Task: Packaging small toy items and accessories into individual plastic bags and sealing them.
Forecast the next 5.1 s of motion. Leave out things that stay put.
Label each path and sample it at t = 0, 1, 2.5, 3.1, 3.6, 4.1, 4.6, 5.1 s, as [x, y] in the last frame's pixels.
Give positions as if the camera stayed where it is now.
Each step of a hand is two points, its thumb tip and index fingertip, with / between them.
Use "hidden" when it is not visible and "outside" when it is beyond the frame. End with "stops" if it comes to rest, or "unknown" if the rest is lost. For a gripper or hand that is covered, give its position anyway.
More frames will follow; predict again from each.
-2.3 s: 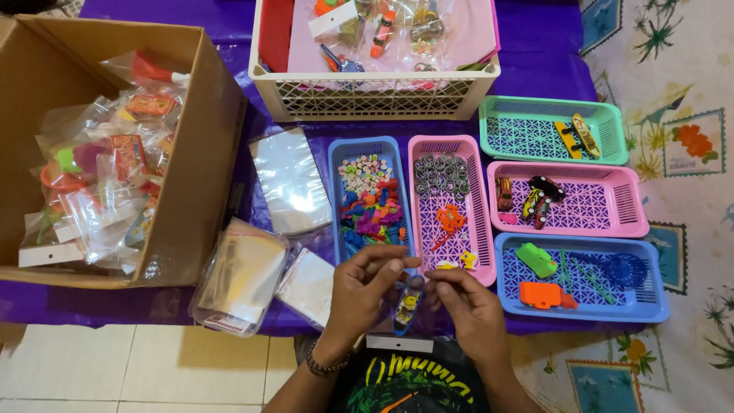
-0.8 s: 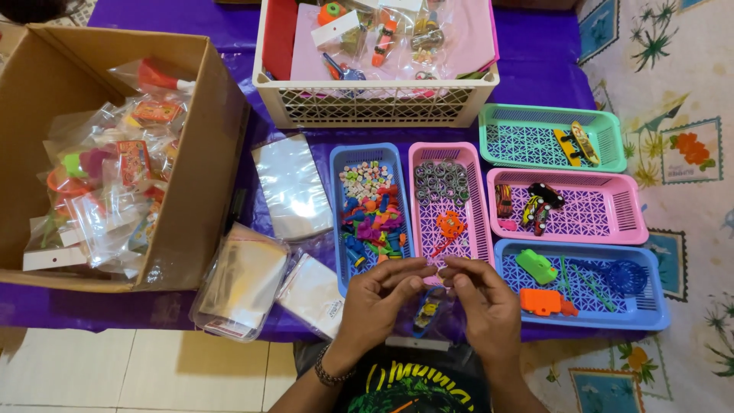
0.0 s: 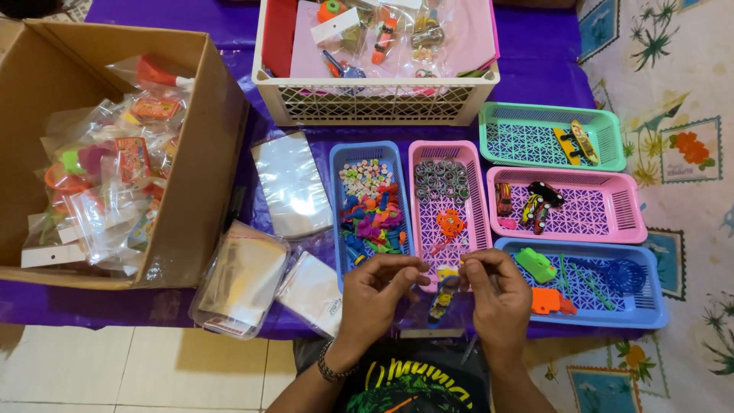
clear bag with blue toy skateboard: [439, 303] [433, 300] [439, 281] [434, 268] [427, 275] [427, 280] [434, 287] [430, 293]
left hand: [417, 271]/[420, 264] [407, 265]/[410, 261] [411, 268]/[428, 269] [405, 252]/[407, 235] [396, 242]/[396, 205] [419, 242]/[427, 235] [431, 259]/[432, 239] [436, 260]/[435, 251]
right hand: [470, 262]/[465, 262] [460, 271]/[459, 256] [476, 260]/[475, 265] [468, 250]/[492, 242] [458, 249]/[475, 231] [459, 248]/[454, 230] [455, 243]/[453, 238] [445, 247]/[444, 247]

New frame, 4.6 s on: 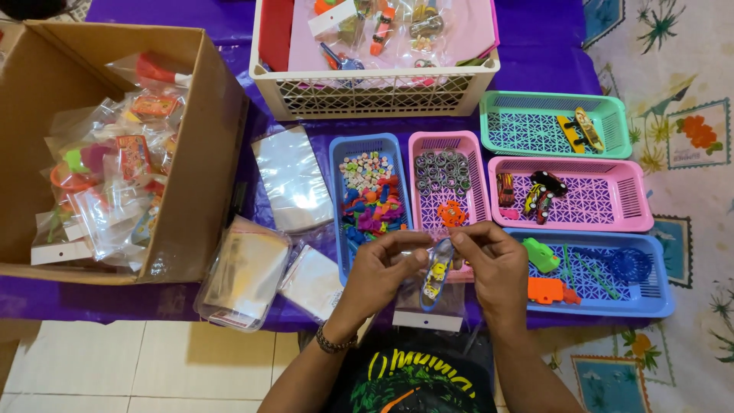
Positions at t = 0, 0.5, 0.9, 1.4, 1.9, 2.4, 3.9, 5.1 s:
clear bag with blue toy skateboard: [435, 280] [432, 286] [431, 283] [427, 278] [415, 292] [400, 283] [165, 121] [158, 128]
clear plastic bag with white header: hidden hidden hidden hidden hidden hidden [257, 311] [319, 292]
left hand: [430, 252]/[432, 233] [436, 254]/[435, 245] [412, 240]/[422, 235] [430, 255]/[423, 230] [414, 258]/[409, 233] [384, 284]/[374, 230] [152, 255]/[131, 239] [342, 307]/[341, 309]
right hand: [455, 236]/[454, 231] [445, 241]/[444, 240] [450, 239]/[448, 234] [453, 245]/[450, 241] [432, 249]/[429, 248] [404, 252]/[400, 250] [127, 192]/[136, 176] [379, 324]/[358, 315]

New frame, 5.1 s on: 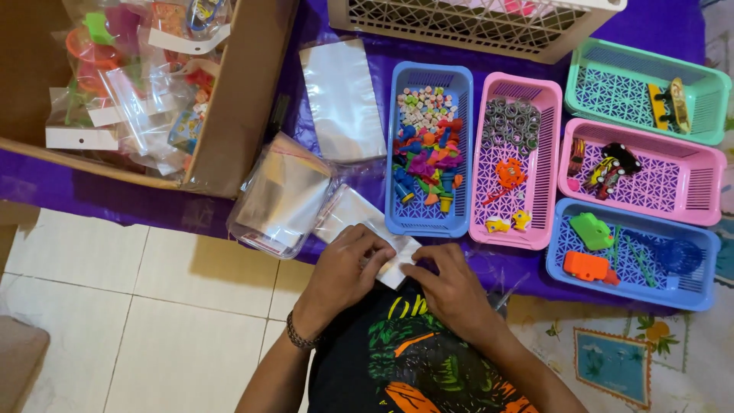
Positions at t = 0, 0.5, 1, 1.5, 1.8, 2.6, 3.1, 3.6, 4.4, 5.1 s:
clear plastic bag with white header: [365, 233] [365, 242] [364, 244] [380, 244] [381, 236] [518, 269] [486, 176] [468, 202] stops
left hand: [391, 252]/[387, 253] [391, 253]/[387, 255] [385, 244]/[377, 258] [435, 326]/[429, 271] [407, 276]/[418, 263] [440, 266]/[444, 235] [494, 198]/[496, 189] [462, 193]/[467, 200] [461, 198]/[458, 184] [470, 203]/[461, 198]
right hand: [421, 274]/[404, 262] [421, 276]/[411, 272] [412, 296]/[398, 280] [424, 275]/[427, 282] [426, 280]/[423, 273] [543, 234]/[544, 224] [519, 257]/[519, 222] [530, 230]/[517, 229] [519, 235]/[529, 216] [519, 239]/[513, 222]

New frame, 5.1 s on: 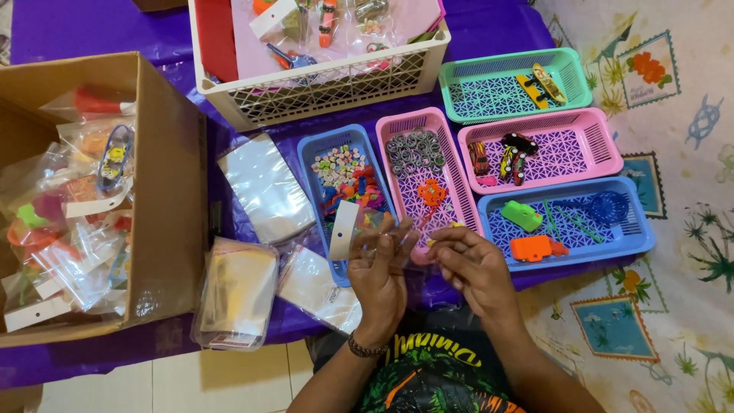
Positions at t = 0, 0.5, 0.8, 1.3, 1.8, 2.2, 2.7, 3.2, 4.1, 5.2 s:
clear plastic bag with white header: [382, 239] [385, 228] [382, 239] [377, 246] [377, 251] [381, 249] [382, 242] [375, 256] [376, 251] [475, 186]
yellow toy skateboard with cartoon print: [548, 84] [548, 84] [548, 84] [548, 84] [548, 84] [548, 84] [548, 84] [548, 84] [548, 84] [566, 73]
left hand: [387, 236]/[379, 234] [354, 239]/[362, 224] [343, 230]/[330, 193] [333, 227]/[312, 209] [336, 232]/[320, 211] [338, 231]/[321, 211] [331, 247]/[312, 203] [371, 250]/[365, 193] [356, 241]/[355, 195] [468, 163]/[458, 131]
right hand: [442, 252]/[435, 237] [450, 271]/[444, 218] [449, 279]/[436, 225] [449, 281]/[431, 233] [472, 289]/[428, 238] [457, 304]/[424, 268] [463, 300]/[446, 231] [456, 303]/[427, 247] [461, 281]/[449, 267] [572, 96]/[568, 95]

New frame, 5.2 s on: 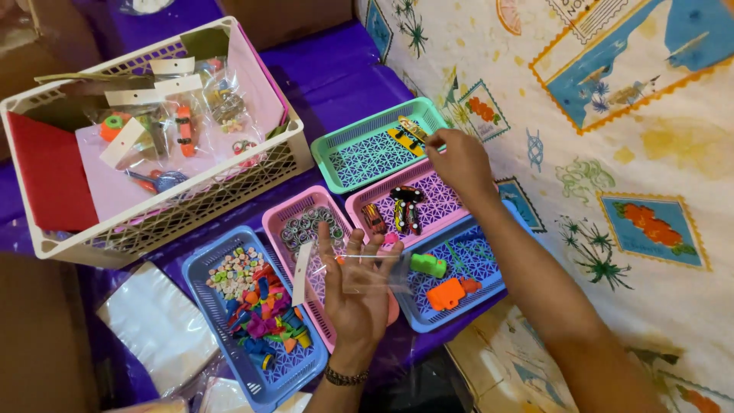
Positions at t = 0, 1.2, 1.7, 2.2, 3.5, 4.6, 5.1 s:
clear plastic bag with white header: [350, 273] [275, 373] [294, 369] [284, 377] [320, 354] [329, 356] [339, 361]
yellow toy skateboard with cartoon print: [415, 130] [307, 390] [267, 393] [270, 405] [294, 380] [305, 382] [319, 388]
left hand: [330, 259]/[323, 220] [266, 369]/[254, 311] [318, 376]/[286, 311] [317, 390]/[279, 320] [300, 352]/[310, 336] [295, 343]/[307, 329] [299, 346]/[312, 331]
right hand: [428, 148]/[425, 147] [369, 371]/[364, 363] [337, 376]/[345, 373] [350, 372]/[369, 375] [345, 333]/[348, 290] [346, 316]/[351, 316] [357, 303]/[354, 297]

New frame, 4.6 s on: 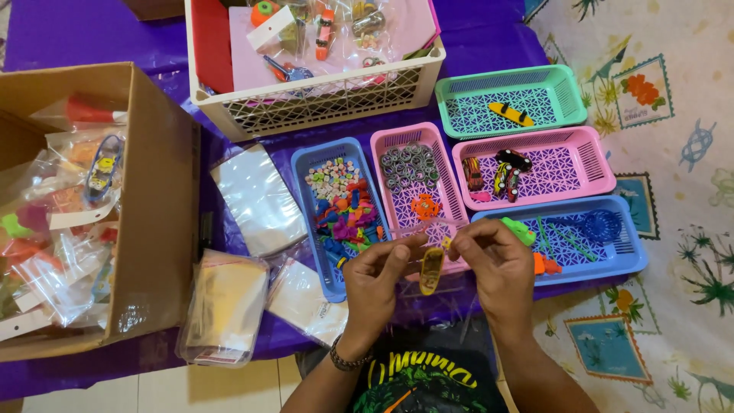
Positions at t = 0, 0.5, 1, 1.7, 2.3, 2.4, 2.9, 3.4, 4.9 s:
clear plastic bag with white header: [431, 268] [435, 277] [438, 278] [442, 303] [437, 299] [437, 295] [434, 295] [418, 299] [423, 295]
yellow toy skateboard with cartoon print: [431, 271] [436, 283] [439, 283] [444, 300] [437, 301] [437, 297] [436, 295] [418, 300] [424, 295]
left hand: [408, 245]/[417, 238] [407, 250]/[418, 244] [432, 243]/[442, 227] [441, 256]/[447, 245] [440, 263]/[447, 248] [441, 264]/[448, 251] [440, 268]/[447, 256] [428, 259]/[437, 247] [429, 262]/[437, 245]
right hand: [457, 239]/[460, 242] [466, 233]/[462, 228] [464, 233]/[460, 231] [451, 234]/[459, 226] [448, 253]/[450, 245] [449, 256]/[452, 252] [453, 255]/[456, 259] [465, 227]/[470, 227] [443, 249]/[445, 250]

